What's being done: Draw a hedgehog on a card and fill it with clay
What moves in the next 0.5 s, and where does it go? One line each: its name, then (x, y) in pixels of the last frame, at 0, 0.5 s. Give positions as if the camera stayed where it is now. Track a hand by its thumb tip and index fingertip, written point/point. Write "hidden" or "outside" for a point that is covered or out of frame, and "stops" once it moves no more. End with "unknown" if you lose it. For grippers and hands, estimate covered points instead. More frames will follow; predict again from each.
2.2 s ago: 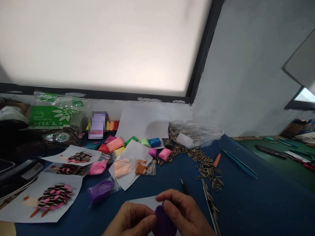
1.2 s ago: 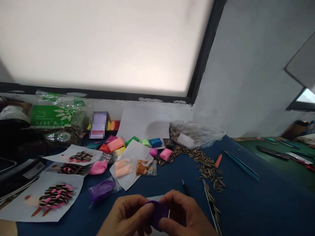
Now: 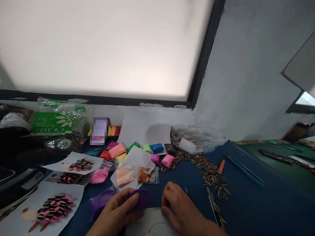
flattened purple clay piece: (140, 199) (135, 181)
white card with hedgehog outline: (152, 226) (149, 217)
left hand: (142, 191)/(137, 194) (137, 175)/(134, 173)
right hand: (168, 208)/(163, 209) (164, 194)/(158, 197)

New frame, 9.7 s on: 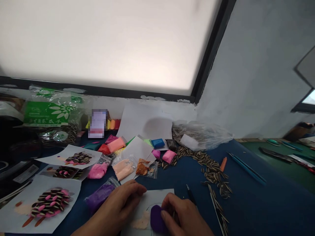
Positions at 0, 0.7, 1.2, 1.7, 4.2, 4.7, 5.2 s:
white card with hedgehog outline: (148, 215) (148, 217) (148, 218) (154, 218) stops
left hand: (139, 194)/(147, 196) (137, 198)/(148, 196) (135, 203)/(152, 196) (139, 215)/(162, 205) (140, 213)/(159, 211) (143, 227)/(156, 215) unknown
right hand: (162, 214)/(162, 216) (163, 211)/(162, 215) (162, 210)/(159, 214) (175, 213)/(168, 218) unknown

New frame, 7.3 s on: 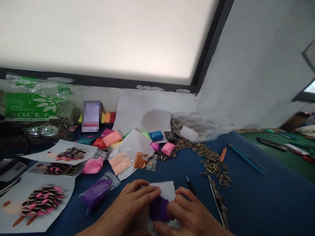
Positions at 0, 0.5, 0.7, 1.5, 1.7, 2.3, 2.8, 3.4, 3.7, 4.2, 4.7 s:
left hand: outside/(162, 193) (145, 234)/(161, 193) (144, 232)/(162, 193) (150, 234)/(165, 212) (147, 232)/(166, 211) (143, 222)/(165, 216) (140, 225)/(166, 218) (144, 227)/(163, 218) (142, 227)/(163, 218) (141, 223)/(164, 218) (142, 218)/(164, 194)
right hand: (164, 227)/(157, 223) outside/(154, 215) outside/(152, 215) (171, 215)/(171, 222) (170, 216)/(168, 219) (162, 221)/(173, 220) (169, 216)/(174, 217) (176, 210)/(168, 212) (180, 216)/(168, 210) (185, 226)/(170, 208) (181, 225)/(167, 213)

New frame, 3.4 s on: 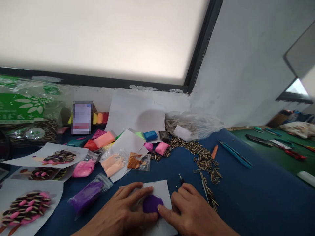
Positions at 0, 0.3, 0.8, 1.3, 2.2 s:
left hand: (138, 227)/(157, 217) (136, 227)/(157, 216) (135, 223)/(158, 216) (135, 218)/(157, 192) (122, 231)/(155, 194)
right hand: (168, 207)/(161, 210) (171, 212)/(161, 208) (176, 222)/(163, 206) (173, 221)/(160, 212) (166, 222)/(153, 215)

